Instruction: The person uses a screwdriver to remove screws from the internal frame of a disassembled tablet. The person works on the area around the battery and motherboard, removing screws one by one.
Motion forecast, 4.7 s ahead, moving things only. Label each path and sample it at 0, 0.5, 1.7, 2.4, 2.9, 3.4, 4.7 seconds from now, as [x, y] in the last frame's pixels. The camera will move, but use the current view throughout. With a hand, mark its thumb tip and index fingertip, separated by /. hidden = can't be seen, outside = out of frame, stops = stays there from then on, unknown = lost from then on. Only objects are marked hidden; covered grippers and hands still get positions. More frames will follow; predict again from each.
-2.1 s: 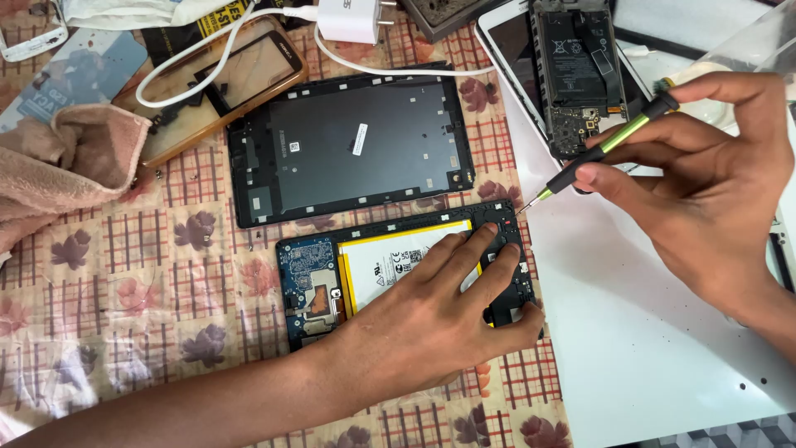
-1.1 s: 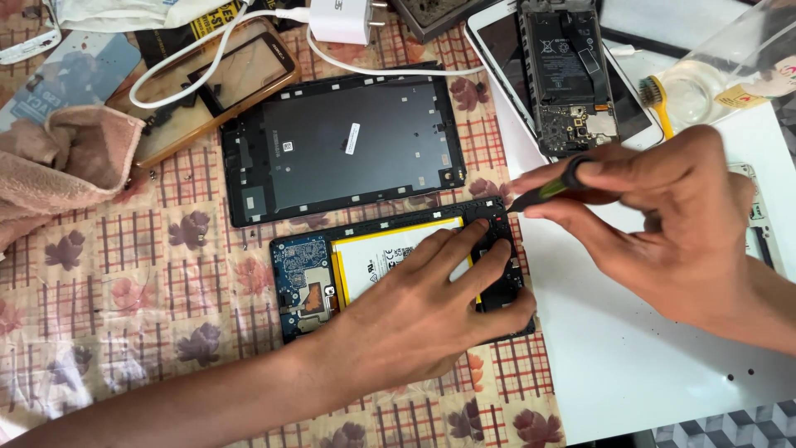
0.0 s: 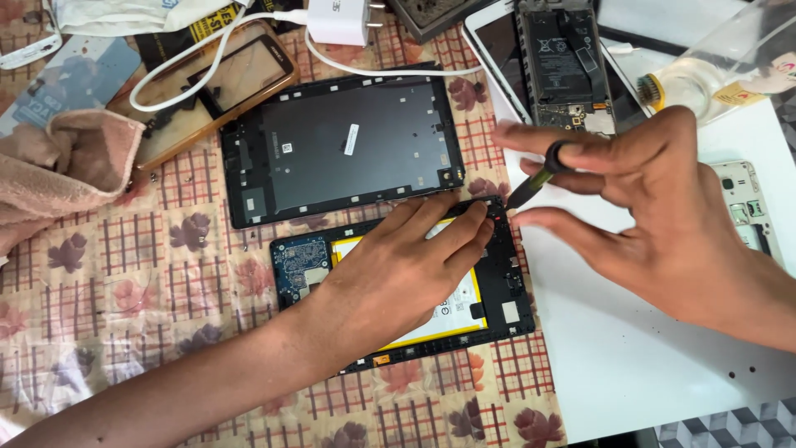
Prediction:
green and black precision screwdriver: [536, 182] [531, 169] [541, 177] [534, 180] [531, 172] [556, 114] [497, 96]
right hand: [540, 231]/[585, 174] [551, 173]/[590, 124] [551, 189]/[602, 138] [542, 205]/[587, 153] [508, 187]/[590, 115] [552, 148]/[639, 79] [509, 106]/[585, 70]

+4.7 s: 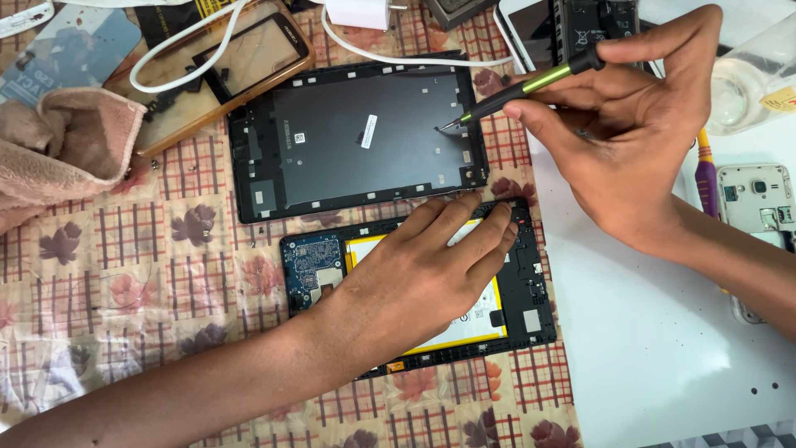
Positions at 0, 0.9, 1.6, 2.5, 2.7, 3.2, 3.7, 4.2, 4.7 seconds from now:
green and black precision screwdriver: [522, 90] [568, 90] [597, 152] [589, 155] [584, 162] [536, 177] [535, 188] [532, 171] [531, 210]
left hand: [462, 266]/[492, 233] [457, 272]/[497, 228] [488, 321]/[516, 274] [488, 319]/[516, 276] [486, 317]/[515, 274] [482, 324]/[510, 284] [483, 330]/[504, 292] [481, 334]/[504, 286] [482, 328]/[503, 284]
right hand: [533, 101]/[621, 66] [580, 111]/[671, 40] [599, 170]/[698, 84] [590, 175]/[681, 101] [587, 187]/[656, 119] [527, 194]/[627, 135] [515, 197]/[595, 148] [531, 206]/[587, 145] [528, 223]/[596, 174]

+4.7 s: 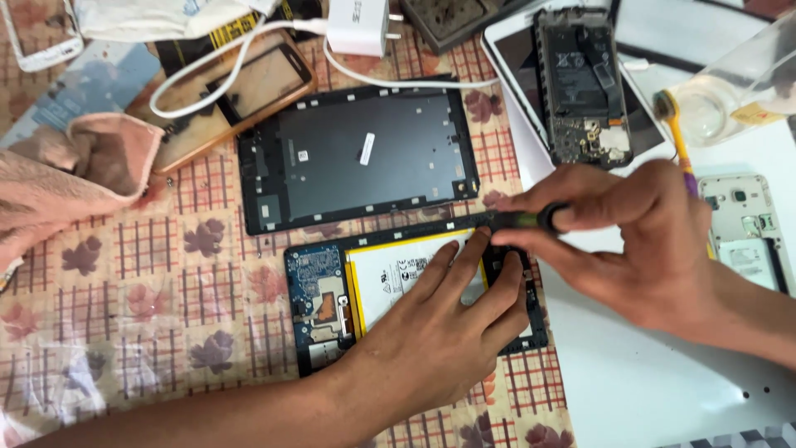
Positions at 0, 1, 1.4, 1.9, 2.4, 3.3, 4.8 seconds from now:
green and black precision screwdriver: [522, 220] [519, 187] [538, 141] [487, 113] [494, 116] [601, 186] [568, 186]
right hand: [520, 233]/[581, 186] [511, 213]/[578, 150] [526, 159]/[608, 100] [480, 127]/[548, 83] [487, 133]/[563, 86] [587, 212]/[698, 135] [559, 211]/[645, 138]

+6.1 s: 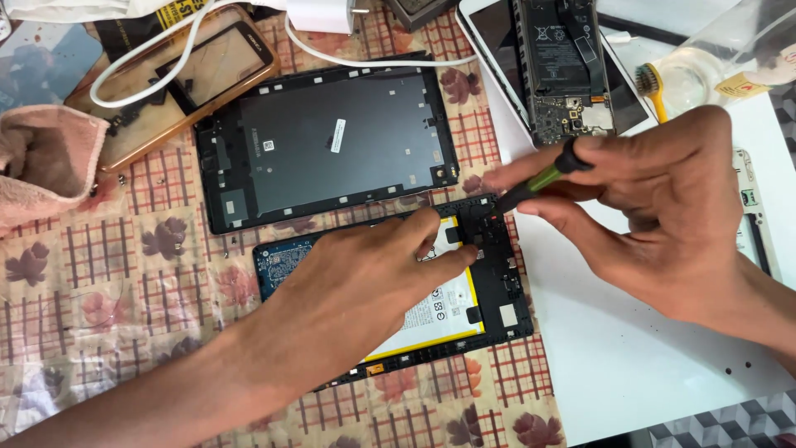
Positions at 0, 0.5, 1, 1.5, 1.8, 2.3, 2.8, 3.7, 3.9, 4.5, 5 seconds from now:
green and black precision screwdriver: [537, 183] [533, 190] [519, 200] [523, 190] [526, 187] [511, 213] [523, 189] [521, 214] [524, 207] [520, 201] [506, 98]
left hand: [407, 287]/[465, 252] [405, 294]/[475, 253] [401, 289]/[471, 254] [410, 287]/[472, 250] [412, 292]/[472, 248] [414, 292]/[468, 250] [416, 293]/[478, 250] [438, 306]/[486, 255] [430, 308]/[474, 264] [426, 305]/[475, 261] [425, 306]/[470, 257]
right hand: [540, 218]/[587, 161] [523, 205]/[615, 127] [525, 231]/[528, 178] [524, 225]/[587, 163] [504, 204]/[591, 126] [515, 232]/[534, 181] [515, 216]/[580, 149] [519, 239]/[543, 199] [522, 226]/[562, 162] [526, 234]/[532, 201] [502, 127]/[585, 71]

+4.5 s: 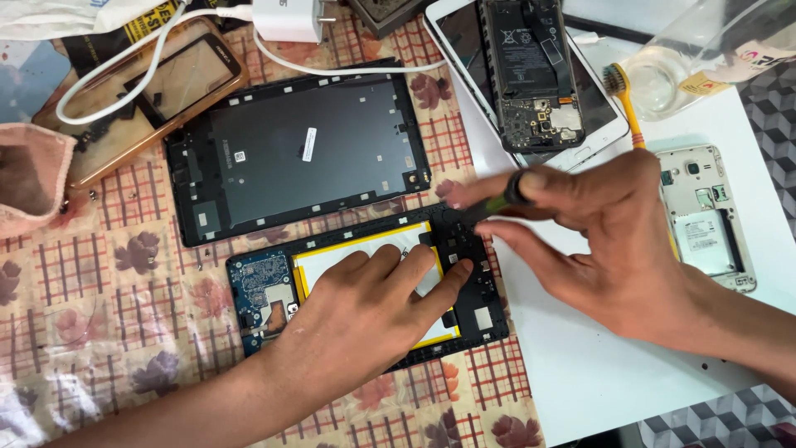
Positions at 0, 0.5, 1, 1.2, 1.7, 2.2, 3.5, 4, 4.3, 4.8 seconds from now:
green and black precision screwdriver: [494, 204] [474, 103] [448, 73] [460, 74] [564, 159] [571, 219] [552, 253] [558, 253] stops
left hand: [410, 309]/[456, 264] [409, 310]/[451, 260] [420, 311]/[458, 263] [414, 315]/[458, 263] [423, 321]/[469, 276] [430, 316]/[465, 285] [448, 349]/[476, 315] [452, 355]/[478, 316] [448, 350]/[477, 317] [444, 346]/[479, 314]
right hand: [502, 236]/[504, 204] [473, 131]/[548, 74] [444, 98]/[505, 32] [461, 107]/[528, 31] [570, 176]/[629, 100] [585, 233]/[619, 166] [563, 270]/[592, 198] [567, 269]/[592, 201] stops

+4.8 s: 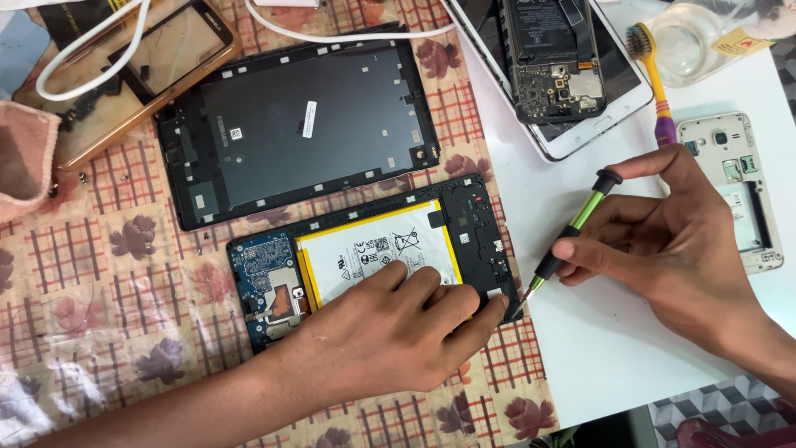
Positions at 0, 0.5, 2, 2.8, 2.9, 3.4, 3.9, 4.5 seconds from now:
green and black precision screwdriver: [570, 233] [573, 234] [574, 330] [563, 355] [568, 321] [583, 344] [568, 382] [572, 347]
left hand: [452, 328]/[488, 295] [462, 339]/[492, 308] [421, 312]/[494, 311] [431, 315]/[491, 290] [429, 313]/[486, 290] [442, 321]/[493, 292] [434, 312]/[494, 288] [433, 314]/[494, 287]
right hand: [575, 244]/[610, 179] [577, 247]/[617, 182] [618, 317]/[553, 331] [570, 382]/[533, 344] [611, 316]/[540, 300] [658, 266]/[550, 327] [590, 392]/[539, 328] [611, 341]/[558, 326]

